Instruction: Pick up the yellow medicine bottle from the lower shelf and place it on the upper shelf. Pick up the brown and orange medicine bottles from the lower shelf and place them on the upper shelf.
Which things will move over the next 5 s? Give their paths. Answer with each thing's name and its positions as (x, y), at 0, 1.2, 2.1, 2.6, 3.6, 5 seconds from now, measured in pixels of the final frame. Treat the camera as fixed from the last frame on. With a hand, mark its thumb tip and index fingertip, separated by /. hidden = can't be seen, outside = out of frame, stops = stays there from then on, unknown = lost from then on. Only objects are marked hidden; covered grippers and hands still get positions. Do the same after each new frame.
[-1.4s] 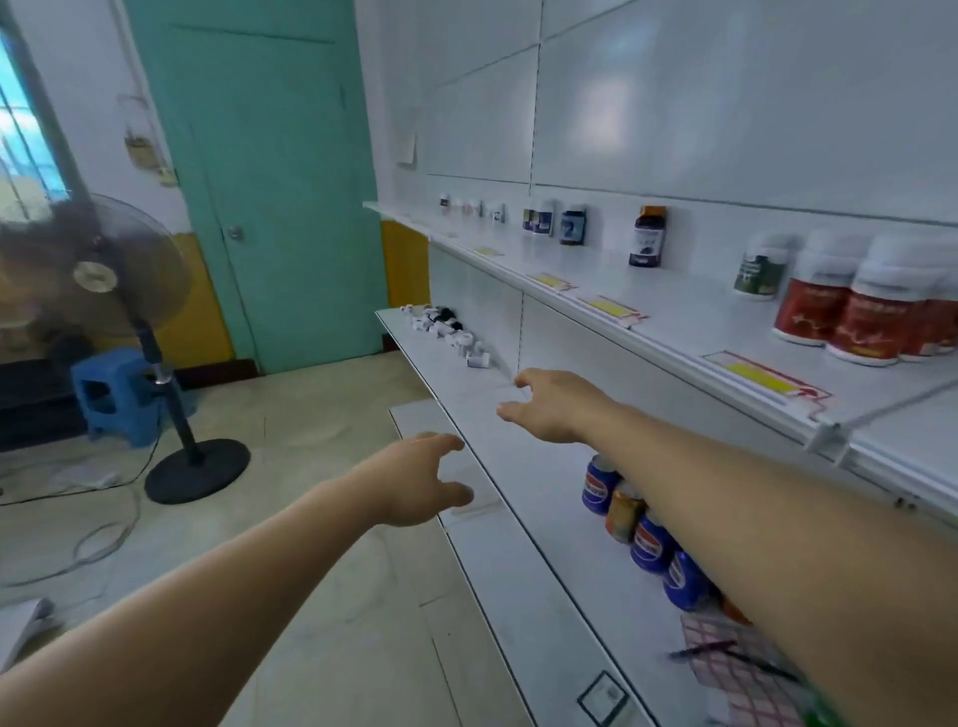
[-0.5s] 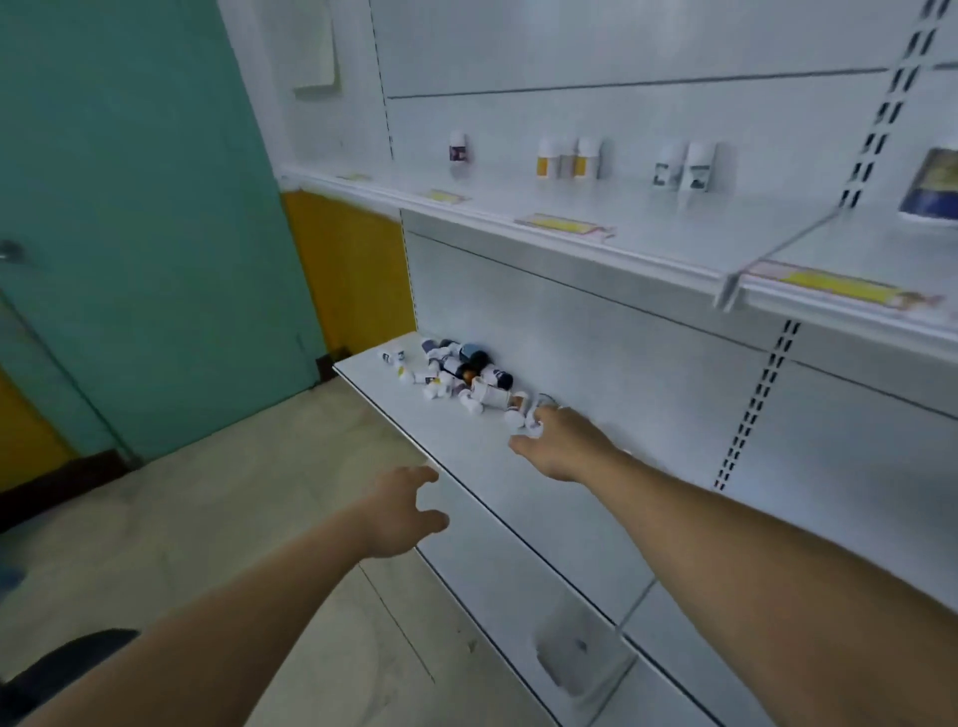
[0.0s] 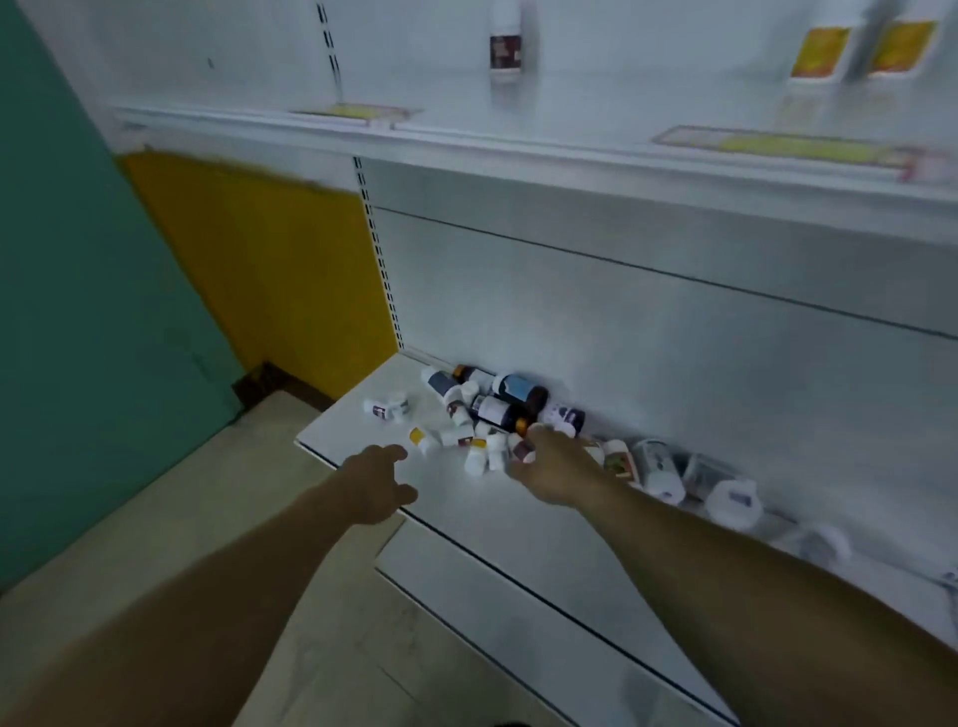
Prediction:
small white bottle with yellow label: (424, 439) (355, 392) (748, 22) (814, 56) hidden hidden
small white bottle with yellow label: (476, 456) (443, 411) outside (910, 43) (917, 19) (917, 19)
small white bottle with brown label: hidden hidden hidden hidden (177, 445) (454, 430)
left hand: (418, 486)/(403, 447) (346, 325)/(381, 347) (761, 48)/outside (821, 66)/outside (290, 128)/(369, 67) (457, 435)/(460, 420)
right hand: (504, 462)/(526, 448) (433, 384)/(440, 347) outside (903, 31)/outside (459, 15)/outside (567, 449)/(580, 422)

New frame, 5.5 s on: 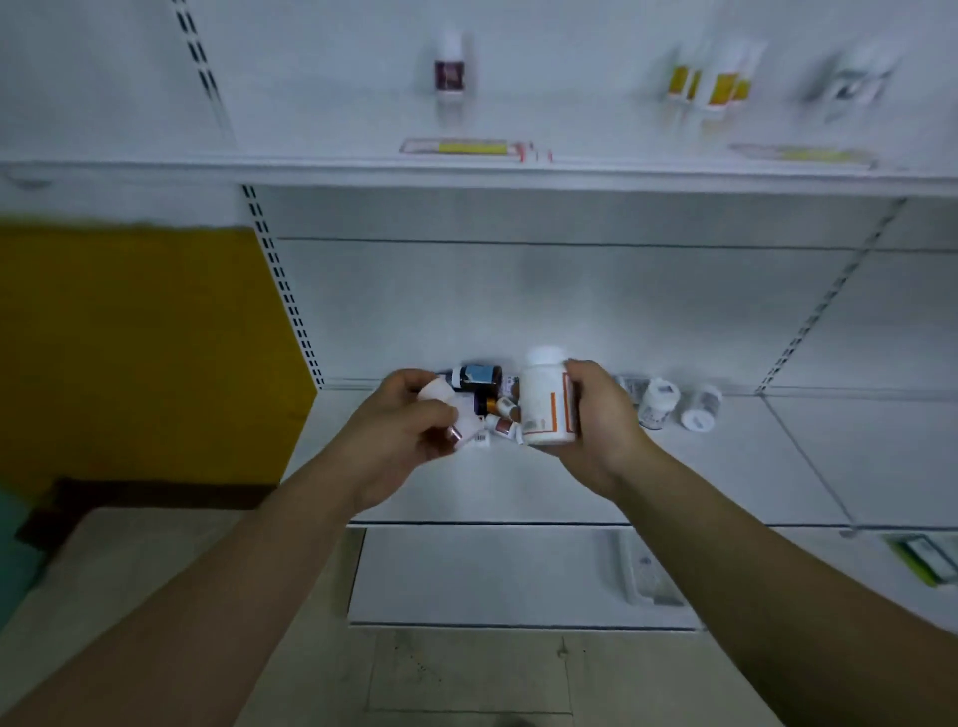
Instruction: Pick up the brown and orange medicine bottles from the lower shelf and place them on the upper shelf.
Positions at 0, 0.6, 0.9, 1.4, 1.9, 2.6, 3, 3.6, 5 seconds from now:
small white bottle with brown label: (454, 415) (638, 206) outside (852, 110) (493, 88) (471, 67) (464, 64) stops
white bottle with orange and green label: (548, 397) outside hidden outside outside (578, 18) outside outside outside
left hand: (452, 414)/(450, 384) (573, 193)/(692, 23) (950, 37)/outside (817, 144)/outside (498, 105)/(504, 33) (465, 65)/(467, 27) (607, 85)/(604, 33) outside outside
right hand: (560, 362)/(531, 371) outside/(755, 93) outside outside (590, 16)/outside (535, 48)/outside outside outside unknown

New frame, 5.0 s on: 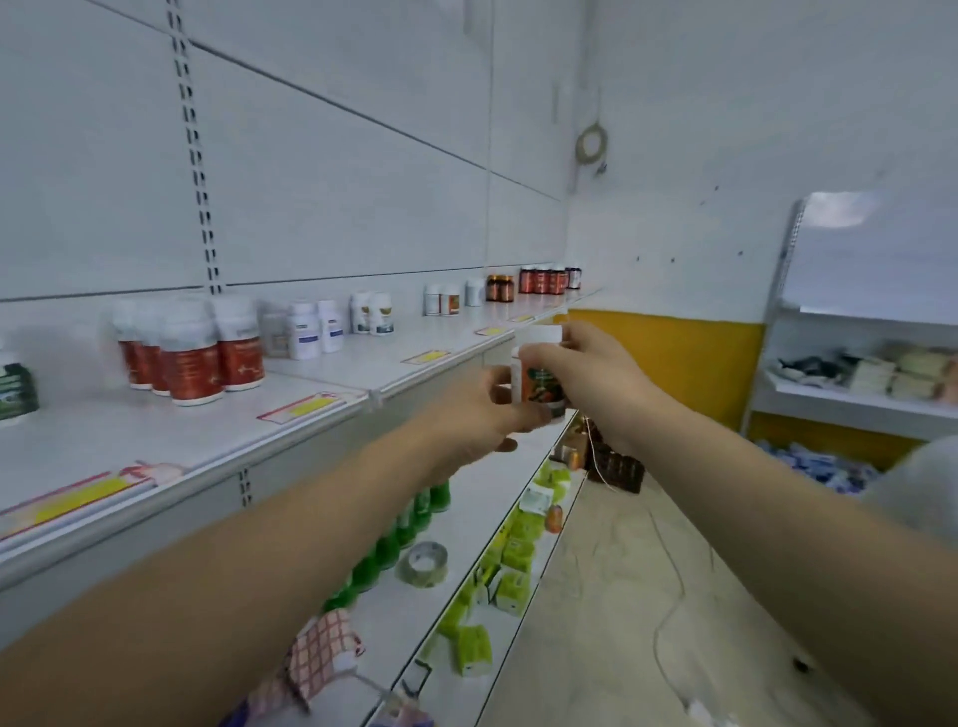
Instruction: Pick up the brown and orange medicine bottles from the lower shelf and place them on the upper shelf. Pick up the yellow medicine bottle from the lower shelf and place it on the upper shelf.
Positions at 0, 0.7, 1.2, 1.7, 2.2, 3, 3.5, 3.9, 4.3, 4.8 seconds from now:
white bottle with orange and green label: (539, 369) (520, 298) (498, 289) (501, 282) (524, 279) hidden hidden hidden hidden hidden
left hand: (554, 411)/(540, 377) (507, 325)/(484, 314) (494, 318)/(465, 317) (491, 319)/(464, 315) (481, 328)/(444, 320) unknown
right hand: (516, 343)/(530, 332) (505, 291)/(511, 285) (469, 295)/(468, 287) (459, 297)/(452, 291) (428, 286)/(401, 270) unknown

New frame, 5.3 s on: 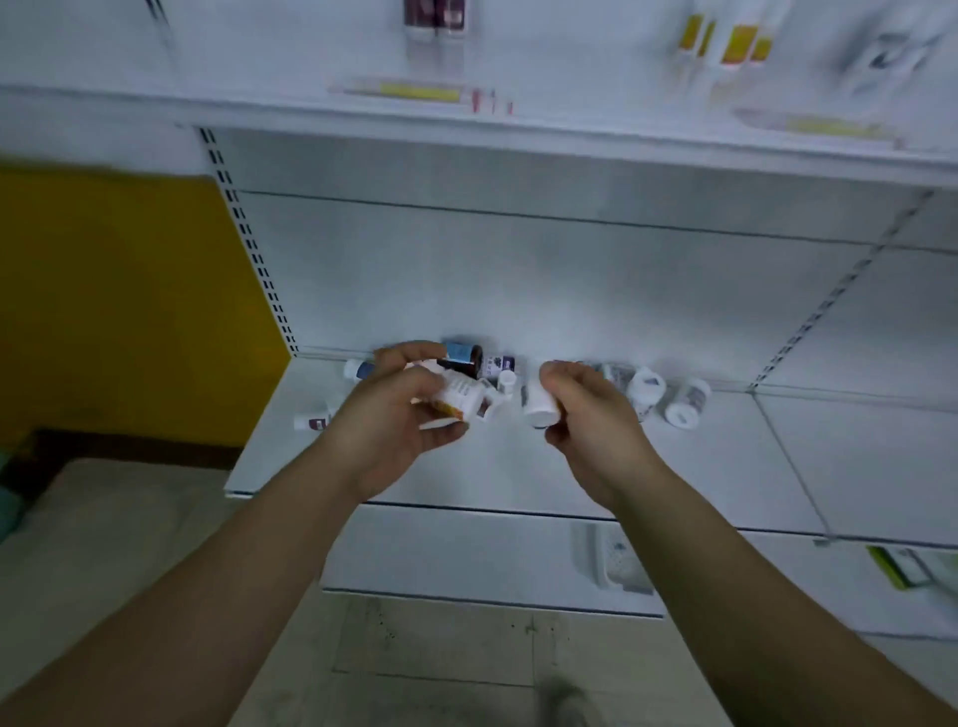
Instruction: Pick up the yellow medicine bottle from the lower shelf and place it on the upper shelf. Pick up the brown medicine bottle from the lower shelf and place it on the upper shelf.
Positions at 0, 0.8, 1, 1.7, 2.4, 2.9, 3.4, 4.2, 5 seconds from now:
small white bottle with yellow label: (457, 394) outside outside (730, 42) (669, 26) (679, 20) stops
small white bottle with yellow label: (542, 399) outside outside (802, 38) (782, 26) (786, 25) stops
small white bottle with brown label: (445, 403) (445, 403) (445, 403) (445, 403) (445, 403) (445, 403) (445, 403) (449, 403) (391, 346)
small white bottle with brown label: (480, 406) (480, 406) (480, 406) (480, 406) (480, 406) (480, 406) (480, 406) (472, 406) (469, 361)
left hand: (440, 387)/(451, 357) outside outside (737, 53)/outside (684, 34)/outside (843, 65)/outside (596, 501)/(552, 439) (443, 416)/(441, 387) (381, 339)/(391, 307)
right hand: (542, 369)/(532, 372) outside outside (795, 34)/outside (784, 24)/outside outside (633, 364)/(596, 282) (476, 417)/(475, 381) (448, 355)/(439, 315)

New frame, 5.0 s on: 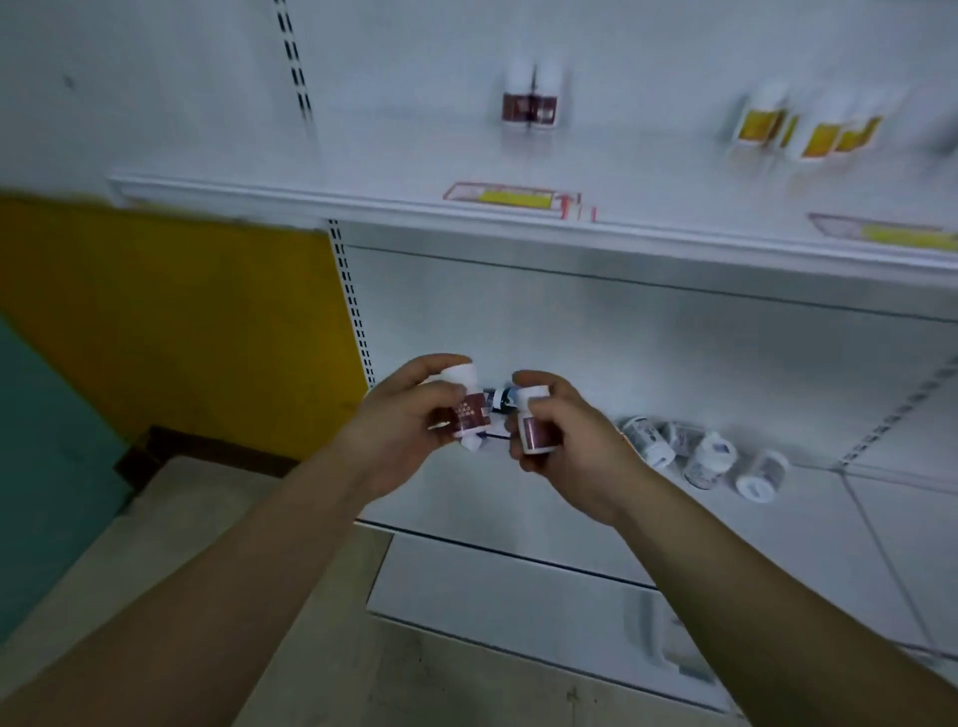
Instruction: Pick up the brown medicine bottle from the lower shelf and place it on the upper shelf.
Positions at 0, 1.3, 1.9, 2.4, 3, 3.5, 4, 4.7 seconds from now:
small white bottle with brown label: (467, 400) (501, 115) (515, 101) (519, 94) stops
small white bottle with brown label: (536, 420) (544, 112) (546, 98) stops
small white bottle with brown label: (383, 448) (383, 448) (383, 448) (383, 448) (383, 448) (383, 448) (352, 447) (288, 288)
small white bottle with brown label: (466, 434) (466, 434) (466, 434) (466, 434) (466, 434) (466, 434) (432, 438) (437, 296)
left hand: (459, 393)/(471, 366) (500, 117)/(499, 82) (516, 102)/(496, 70) (334, 234)/(349, 164) (338, 515)/(337, 468) (383, 461)/(380, 423) (353, 442)/(356, 432) (298, 310)/(271, 214)
right hand: (517, 412)/(511, 375) (533, 101)/(549, 73) (538, 83)/(566, 52) (366, 158)/(414, 104) (405, 455)/(431, 430) (448, 453)/(471, 424) (433, 434)/(434, 421) (452, 249)/(426, 225)

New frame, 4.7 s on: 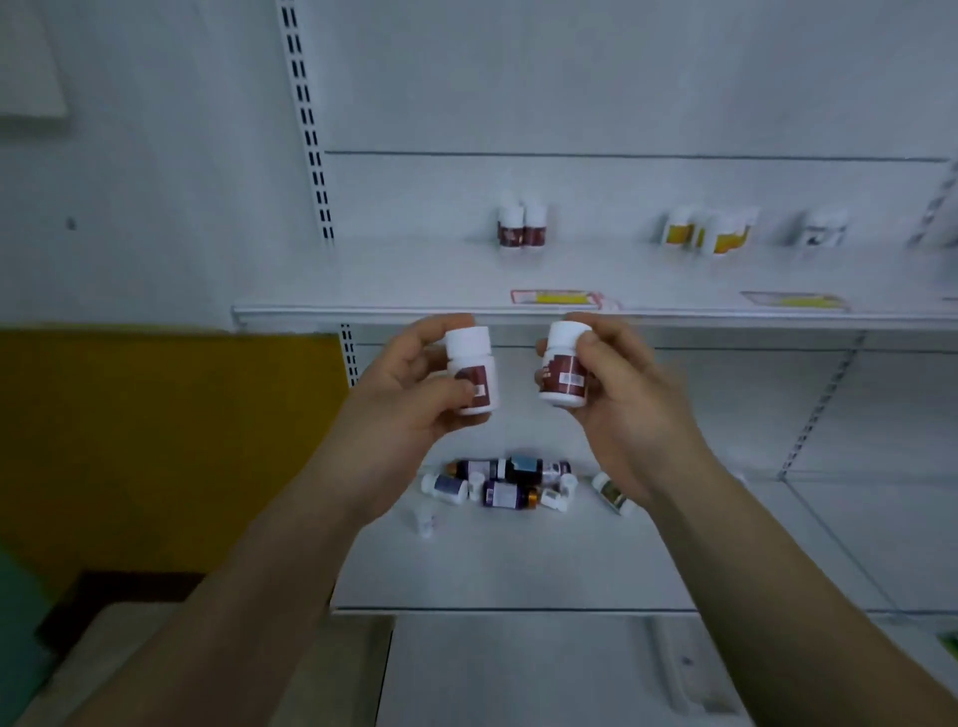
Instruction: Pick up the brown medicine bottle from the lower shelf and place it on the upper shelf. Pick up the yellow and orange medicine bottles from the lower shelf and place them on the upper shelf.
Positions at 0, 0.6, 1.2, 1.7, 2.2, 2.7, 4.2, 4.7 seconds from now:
small white bottle with brown label: (472, 370) (518, 239) (518, 230) stops
small white bottle with brown label: (566, 364) (574, 249) (539, 230) stops
small white bottle with yellow label: (555, 499) (555, 499) (555, 499) (555, 499) (555, 499) (555, 499) (675, 500) (925, 312)
white bottle with orange and green label: (614, 493) (614, 493) (614, 493) (614, 493) (614, 493) (614, 493) (801, 536) outside
left hand: (466, 386)/(475, 324) (520, 252)/(522, 213) (519, 266)/(495, 252) (516, 271)/(492, 263) (538, 505)/(518, 447) (578, 546)/(556, 508) (678, 490)/(696, 463) (924, 321)/outside
right hand: (570, 334)/(558, 321) (566, 233)/(567, 217) (543, 227)/(537, 208) (553, 225)/(559, 192) (605, 361)/(604, 309) (642, 489)/(650, 477) (756, 554)/(767, 495) outside

